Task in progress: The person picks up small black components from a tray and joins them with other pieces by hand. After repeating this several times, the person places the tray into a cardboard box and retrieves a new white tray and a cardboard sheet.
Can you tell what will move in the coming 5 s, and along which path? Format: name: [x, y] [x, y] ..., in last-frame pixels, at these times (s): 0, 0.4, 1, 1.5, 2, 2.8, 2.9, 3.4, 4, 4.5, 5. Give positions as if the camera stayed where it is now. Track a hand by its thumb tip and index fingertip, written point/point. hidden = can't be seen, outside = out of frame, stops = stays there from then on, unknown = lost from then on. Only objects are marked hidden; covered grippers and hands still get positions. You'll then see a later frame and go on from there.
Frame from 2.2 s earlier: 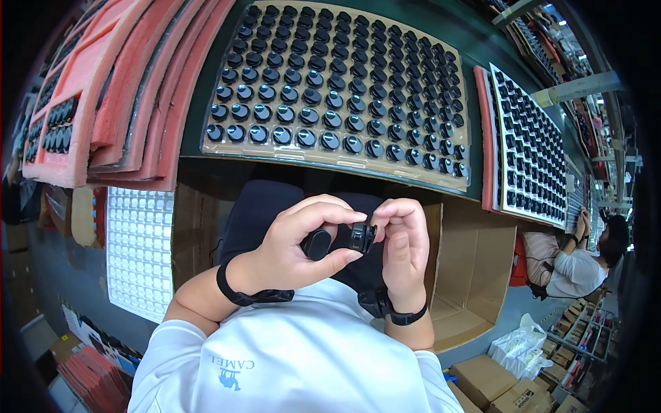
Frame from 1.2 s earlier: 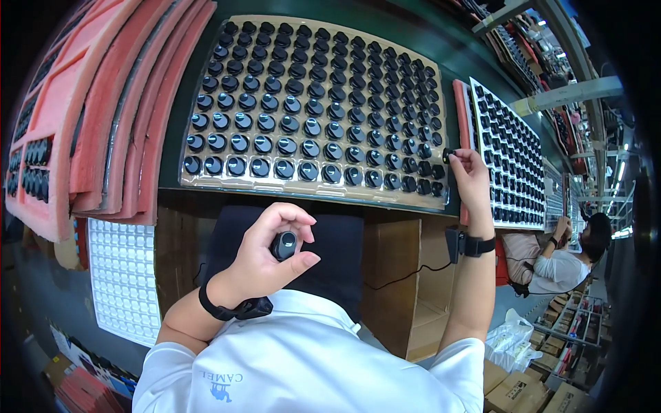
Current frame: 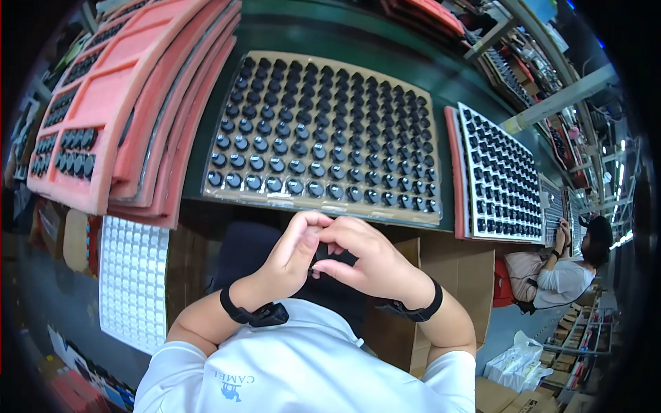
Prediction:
stack of oval black clip pieces: [303, 248] [305, 253] [301, 244] [298, 238] [286, 249] [283, 227] [282, 226] [287, 234] [282, 238] [297, 224] [294, 226]
round black base: [429, 161] [429, 161] [432, 161] [328, 233] [314, 248] [308, 218] [307, 217] [313, 230] [317, 231] [333, 208] [329, 203]
oval black clip piece: [332, 248] [435, 173] [435, 157] [338, 231] [325, 252] [316, 213] [314, 212] [322, 228] [373, 225] [364, 205] [342, 187]
left hand: [315, 234]/[333, 223] [315, 220]/[330, 223] [303, 220]/[312, 221] [320, 238]/[330, 228] [310, 250]/[319, 237] [305, 228]/[312, 219] [304, 227]/[311, 218] [310, 237]/[319, 227] [301, 237]/[318, 218] [316, 223]/[328, 208] [323, 236]/[321, 205]
right hand: [326, 264]/[318, 240] [433, 187]/[430, 174] [436, 165]/[438, 159] [344, 248]/[339, 229] [329, 259]/[325, 242] [319, 238]/[316, 216] [317, 238]/[315, 215] [314, 245]/[318, 227] [383, 214]/[360, 216] [371, 202]/[349, 204] [332, 214]/[335, 199]

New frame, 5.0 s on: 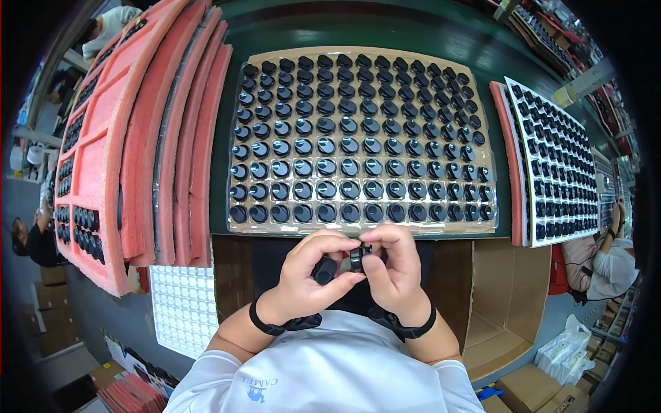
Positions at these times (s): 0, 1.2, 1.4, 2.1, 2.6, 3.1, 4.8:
round black base: [355, 259] [348, 266] [346, 263] [456, 183] [481, 154] stops
oval black clip piece: [366, 252] [360, 266] [358, 264] [461, 180] [483, 151] stops
left hand: [357, 277]/[352, 243] [352, 284]/[351, 249] [351, 281]/[348, 246] [324, 265]/[336, 243] [335, 268]/[332, 242] [349, 278]/[338, 240] [305, 259]/[312, 257]
right hand: [365, 257]/[369, 236] [391, 259]/[371, 238] [367, 271]/[365, 246] [464, 188]/[469, 177] [483, 155]/[487, 151] [408, 219]/[408, 201] [478, 131]/[483, 134]

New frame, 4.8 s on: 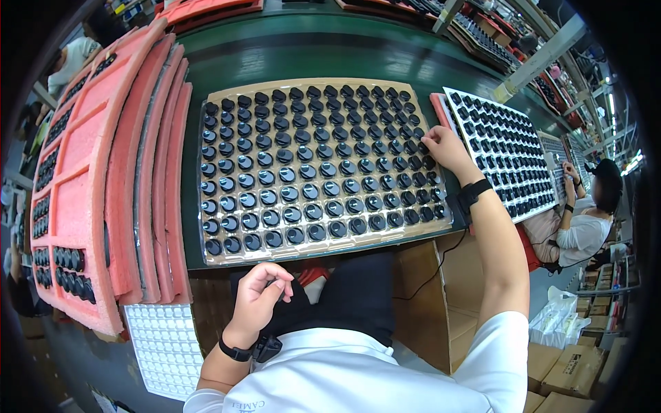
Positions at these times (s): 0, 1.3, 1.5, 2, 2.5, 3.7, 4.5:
round black base: [424, 147] [324, 273] [325, 273] [325, 274] [327, 281] [325, 277] [427, 154]
oval black clip piece: [426, 141] [337, 267] [368, 258] [368, 259] [341, 271] [336, 273] [431, 153]
left hand: [282, 281]/[289, 278] [325, 289]/[317, 257] [316, 287]/[320, 259] [324, 291]/[315, 262] [328, 300]/[320, 271] [324, 301]/[316, 269] [315, 290]/[311, 262]
right hand: [423, 141]/[428, 143] [334, 267]/[334, 257] [368, 245]/[350, 252] [368, 257]/[352, 256] [337, 277]/[332, 268] [333, 295]/[331, 270] [429, 156]/[430, 148]

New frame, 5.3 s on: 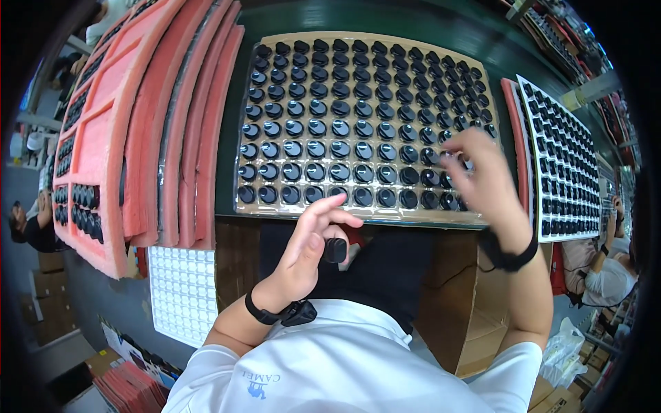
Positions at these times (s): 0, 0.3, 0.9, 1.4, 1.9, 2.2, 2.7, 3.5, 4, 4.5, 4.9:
stack of oval black clip pieces: [333, 250] [341, 257] [332, 260] [325, 254] [337, 258] [327, 257] [331, 252] [337, 263] [340, 265] [337, 263] [340, 258]
round black base: [483, 100] [483, 100] [489, 111] [491, 116] [360, 252] [350, 255] [356, 245] [363, 255] [365, 260] [361, 256] [364, 252]
oval black clip piece: hidden [349, 258] [478, 114] [494, 113] [372, 257] [362, 256] [395, 245] [372, 251] [375, 262] [371, 259] [373, 254]
left hand: [315, 235]/[341, 199] [330, 244]/[351, 194] [331, 241]/[352, 218] [325, 237]/[344, 225] [358, 259]/[372, 237] [352, 262]/[362, 237] [342, 255]/[363, 228] [359, 276]/[359, 242] [362, 280]/[362, 246] [360, 277]/[360, 242] [363, 268]/[365, 238]
right hand: [450, 161]/[451, 149] [359, 261]/[353, 240] [479, 127]/[479, 114] [492, 116]/[496, 111] [385, 261]/[379, 245] [366, 269]/[366, 250] [415, 229]/[385, 230] [382, 248]/[370, 237] [390, 250]/[378, 237] [386, 265]/[379, 238] [368, 271]/[376, 244]

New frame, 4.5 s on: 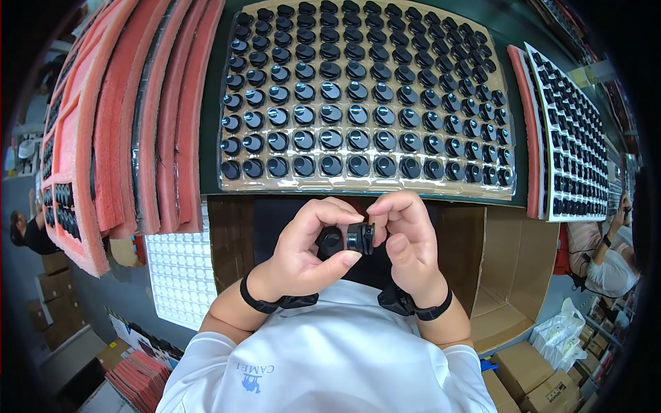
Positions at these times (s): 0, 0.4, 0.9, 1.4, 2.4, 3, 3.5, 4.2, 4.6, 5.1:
stack of oval black clip pieces: [329, 243] [332, 238] hidden hidden [315, 270] [297, 216] [310, 215] [313, 259] [327, 245] [335, 242]
round black base: [354, 237] [357, 232] [487, 92] [492, 81] stops
oval black clip piece: [368, 239] [370, 233] [492, 91] [494, 78] stops
round black base: [490, 66] [490, 66] [490, 66] [490, 66] [490, 66] [495, 71] [393, 138] [342, 258] [356, 244] [368, 237]
oval black clip piece: hidden hidden hidden hidden [339, 240] [497, 66] [401, 140] [350, 258] [365, 243] [418, 229]
left hand: [356, 258]/[355, 218] [359, 248]/[360, 213] [335, 231]/[352, 202] [315, 211]/[334, 191] [294, 258]/[328, 205] [281, 193]/[317, 182] [334, 217]/[332, 185] [341, 260]/[338, 233] [355, 249]/[355, 218] unknown
right hand: [386, 245]/[377, 214] [365, 252]/[373, 220] [493, 97]/[497, 92] [495, 83]/[501, 81] [346, 253]/[333, 228] [494, 70]/[497, 67] [409, 148]/[414, 128] [348, 248]/[356, 233] [370, 231]/[371, 220] [445, 212]/[418, 210]

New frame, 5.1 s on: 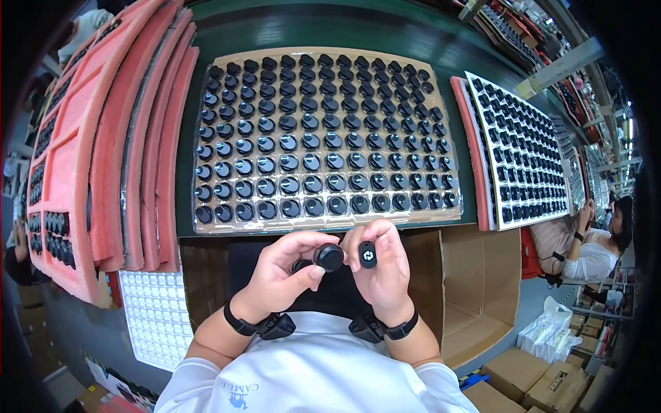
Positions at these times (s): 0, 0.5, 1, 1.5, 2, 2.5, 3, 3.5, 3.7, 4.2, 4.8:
round black base: [325, 266] [333, 259] [333, 267] [330, 267] [329, 268] [325, 266] [320, 259] [437, 107] [438, 98] [435, 100] [405, 106]
oval black clip piece: [367, 254] [351, 254] [362, 260] [349, 261] [334, 259] [331, 263] [326, 257] [440, 104] [440, 94] [436, 96] [406, 104]
right hand: [388, 237]/[365, 238] [365, 257]/[361, 239] [365, 249]/[356, 241] [351, 258]/[347, 243] [361, 252]/[352, 239] [356, 270]/[349, 239] [343, 270]/[347, 245] [441, 111]/[444, 104] [440, 99]/[445, 93] [438, 99]/[441, 93] [312, 272]/[301, 251]

